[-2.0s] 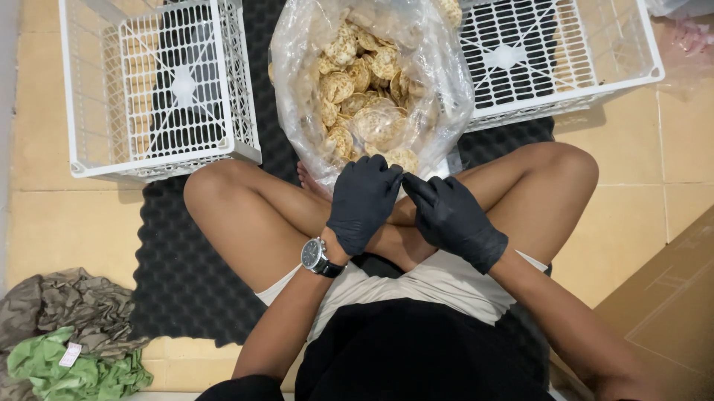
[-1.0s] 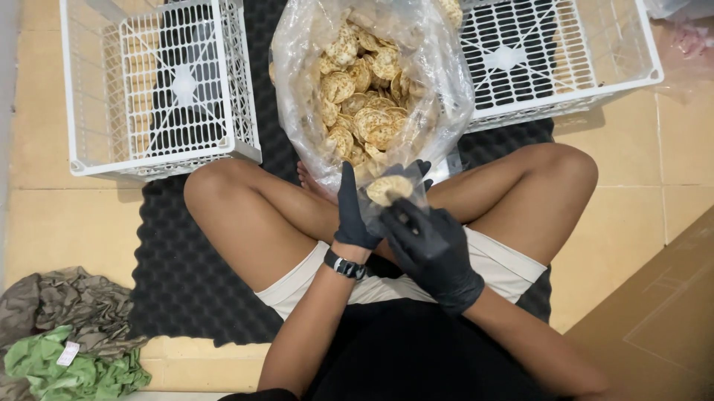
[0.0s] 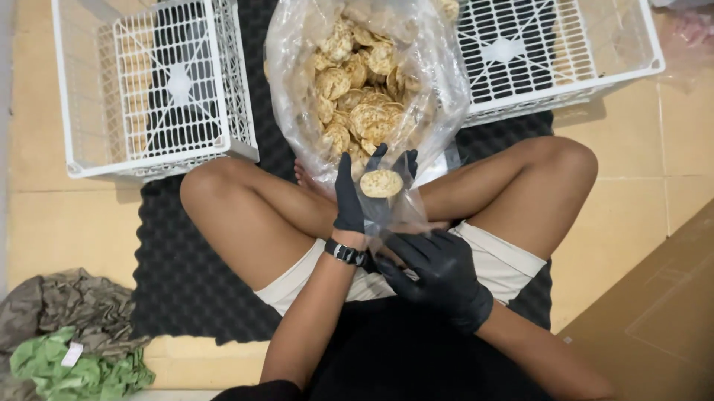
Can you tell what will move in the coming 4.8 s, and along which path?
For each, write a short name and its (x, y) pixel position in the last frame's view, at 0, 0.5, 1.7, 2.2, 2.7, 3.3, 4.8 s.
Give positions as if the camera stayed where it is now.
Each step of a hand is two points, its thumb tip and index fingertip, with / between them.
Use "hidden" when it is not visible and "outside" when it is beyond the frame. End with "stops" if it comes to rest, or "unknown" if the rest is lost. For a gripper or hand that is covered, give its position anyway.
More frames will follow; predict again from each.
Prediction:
small clear plastic pouch: (390, 209) (390, 214) (364, 202) (355, 206) (355, 205) (357, 195) (389, 202)
round tempeh chip: (382, 184) (383, 185) (359, 172) (347, 174) (346, 175) (348, 163) (369, 167)
round tempeh chip: hidden hidden hidden hidden hidden (374, 99) (372, 201)
left hand: (353, 147)/(389, 140) (357, 152)/(392, 143) (344, 147)/(379, 141) (326, 152)/(347, 150) (329, 147)/(359, 145) (337, 137)/(368, 137) (346, 143)/(376, 134)
right hand: (380, 256)/(386, 237) (415, 202)/(411, 204) (411, 122)/(402, 111) (393, 143)/(389, 139) (362, 118)/(362, 120) (396, 116)/(379, 104) (392, 208)/(406, 178)

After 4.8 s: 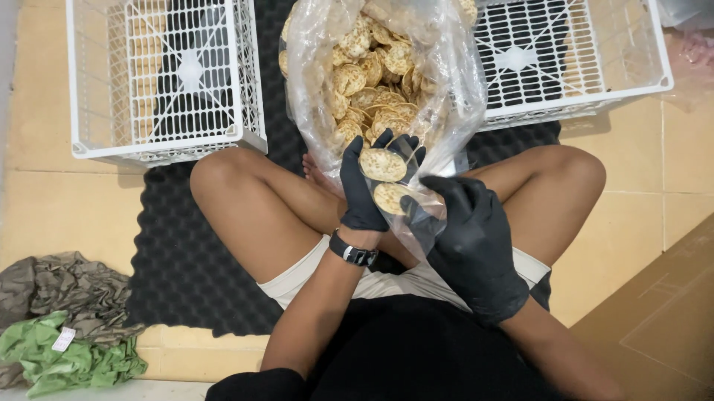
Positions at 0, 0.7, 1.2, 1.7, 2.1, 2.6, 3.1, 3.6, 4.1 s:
small clear plastic pouch: (404, 200) (406, 202) (408, 201) (407, 199) (402, 196) (407, 198) (394, 181) (383, 168) (374, 155)
round tempeh chip: (383, 165) (387, 170) (389, 167) (393, 167) (399, 169) (401, 164) (389, 155) (372, 145) (368, 133)
round tempeh chip: (392, 198) (398, 188) (402, 185) (407, 183) (400, 179) (401, 175) (389, 163) (372, 152) (369, 141)
left hand: (362, 140)/(392, 132) (374, 135)/(412, 135) (372, 136)/(415, 132) (378, 141)/(423, 137) (384, 144)/(423, 150) (394, 140)/(418, 154) (367, 135)/(401, 135) (357, 124)/(390, 127) (357, 113)/(390, 116)
right hand: (411, 206)/(428, 177) (435, 204)/(426, 201) (451, 224)/(422, 213) (446, 220)/(419, 209) (433, 219)/(431, 214) (434, 223)/(440, 218) (465, 216)/(458, 197) (368, 75)/(351, 54) (359, 57)/(354, 56)

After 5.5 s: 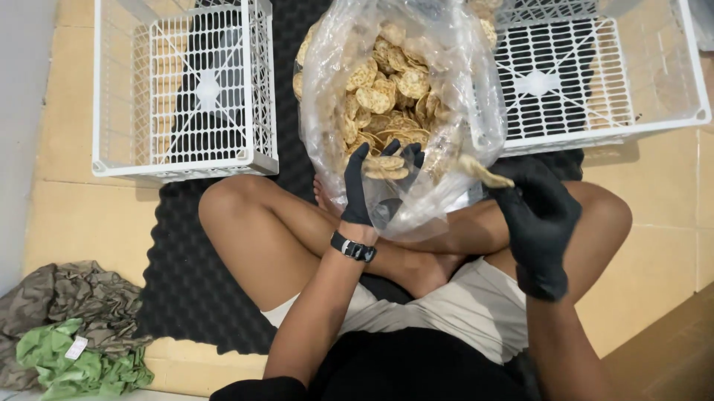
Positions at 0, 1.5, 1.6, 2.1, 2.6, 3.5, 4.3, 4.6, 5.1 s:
small clear plastic pouch: (396, 196) (423, 205) (423, 206) (414, 224) (410, 214) (380, 180) (378, 165) (377, 169) (384, 186)
round tempeh chip: (384, 163) (414, 185) (414, 183) (410, 189) hidden hidden hidden hidden (375, 157)
round tempeh chip: (386, 174) (414, 195) (413, 192) hidden hidden hidden hidden hidden hidden
round tempeh chip: (485, 173) (414, 209) (411, 208) hidden hidden hidden hidden hidden (380, 173)
round tempeh chip: hidden hidden hidden hidden hidden hidden hidden (396, 71) (458, 170)
left hand: (375, 143)/(410, 143) (402, 168)/(427, 164) (400, 166)/(426, 165) (393, 166)/(423, 167) (412, 171)/(429, 165) (360, 132)/(383, 130) (362, 125)/(377, 129) (364, 122)/(380, 128) (357, 138)/(389, 133)
right hand: (488, 179)/(501, 170) (440, 229)/(446, 224) (434, 237)/(446, 227) (447, 245)/(441, 236) (454, 240)/(440, 231) (418, 120)/(403, 96) (397, 91)/(387, 66) (414, 113)/(401, 78) (493, 240)/(485, 203)

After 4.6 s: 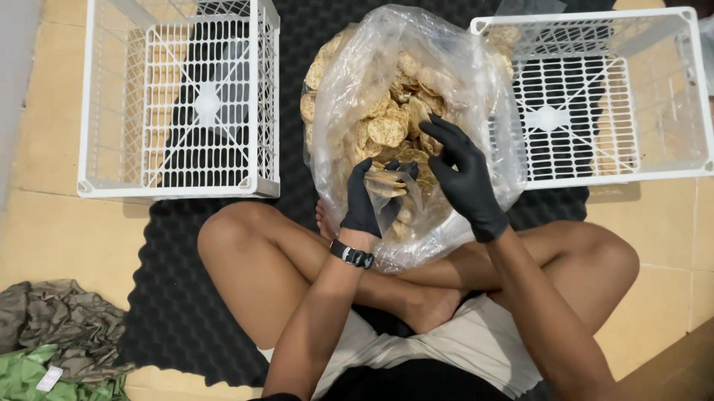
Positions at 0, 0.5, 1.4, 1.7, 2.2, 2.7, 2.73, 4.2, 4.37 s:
small clear plastic pouch: (388, 206) (397, 229) (423, 266) (431, 269) (429, 253) (432, 263) (432, 264) (389, 223) (383, 218)
round tempeh chip: hidden (389, 198) (406, 212) (417, 221) hidden hidden hidden hidden hidden
round tempeh chip: hidden (393, 215) (414, 244) (424, 248) hidden hidden hidden hidden hidden
round tempeh chip: (419, 116) (486, 235) (425, 294) (430, 283) (419, 235) hidden hidden hidden hidden
left hand: (379, 159)/(392, 161) (373, 179)/(405, 174) (383, 195)/(413, 190) (394, 205)/(420, 205) (400, 201)/(424, 200) (402, 199)/(438, 198) (403, 200)/(439, 199) (365, 166)/(402, 165) (362, 170)/(392, 172)
right hand: (435, 159)/(425, 124) (520, 314)/(513, 272) (429, 358)/(428, 306) (430, 346)/(435, 298) (445, 316)/(436, 290) (446, 338)/(437, 324) (445, 341)/(435, 325) (430, 173)/(412, 161) (413, 176)/(395, 158)

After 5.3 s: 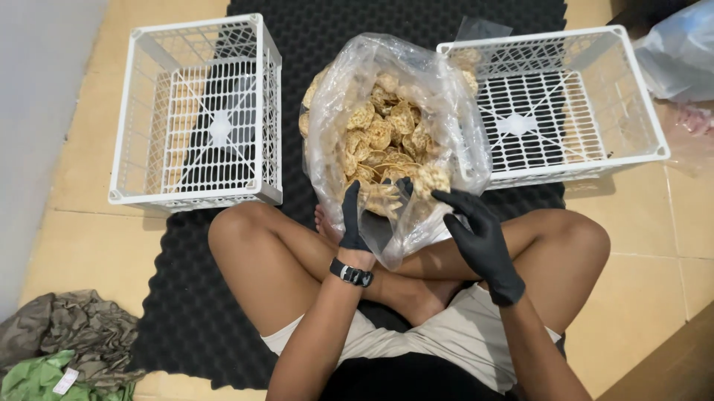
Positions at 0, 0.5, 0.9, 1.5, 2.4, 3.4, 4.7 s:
small clear plastic pouch: (385, 221) (396, 219) (395, 216) (401, 221) (403, 227) (413, 231) (390, 225)
round tempeh chip: (432, 182) (469, 219) (472, 222) (484, 276) (420, 267) (411, 236) (387, 216)
left hand: (360, 176)/(394, 172) (370, 176)/(407, 173) (365, 171)/(408, 162) (362, 167)/(402, 157) (356, 173)/(392, 157) (383, 185)/(407, 178) (363, 186)/(388, 178)
right hand: (445, 214)/(438, 193) (483, 259)/(484, 229) (496, 271)/(489, 238) (520, 347)/(504, 304) (430, 331)/(424, 281) (426, 275)/(420, 263) (437, 202)/(424, 178)

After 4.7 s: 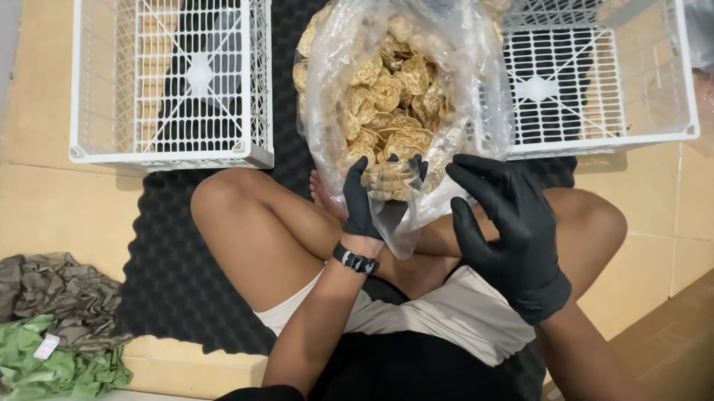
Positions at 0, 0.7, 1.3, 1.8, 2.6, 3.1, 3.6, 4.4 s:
small clear plastic pouch: (394, 204) (382, 170) (377, 178) (372, 177) (387, 200) (396, 204) (403, 207) (423, 217)
round tempeh chip: hidden (369, 132) (363, 139) (356, 140) (367, 158) (376, 161) (386, 166) hidden
round tempeh chip: hidden (375, 143) (367, 150) (361, 150) (374, 168) (383, 172) (392, 178) hidden
round tempeh chip: hidden (378, 153) (372, 161) (366, 160) (380, 179) (390, 183) (398, 190) hidden
round tempeh chip: hidden (380, 160) (373, 166) (367, 166) (382, 187) (392, 191) (400, 198) hidden
round tempeh chip: (392, 194) (380, 167) (375, 174) (368, 173) (381, 195) (391, 198) (402, 207) hidden
round tempeh chip: hidden hidden hidden hidden (466, 238) (458, 332) (424, 268) (425, 215)
left hand: (366, 159)/(395, 151) (357, 116)/(380, 111) (341, 129)/(367, 123) (334, 132)/(360, 125) (343, 151)/(368, 141) (351, 155)/(381, 142) (363, 160)/(392, 145) (393, 170)/(421, 163)
right hand: (463, 196)/(451, 167) (420, 122)/(410, 101) (401, 121)/(390, 103) (381, 120)/(367, 110) (495, 242)/(497, 240) (460, 330)/(462, 324) (431, 288)/(428, 275) (427, 236)/(447, 195)

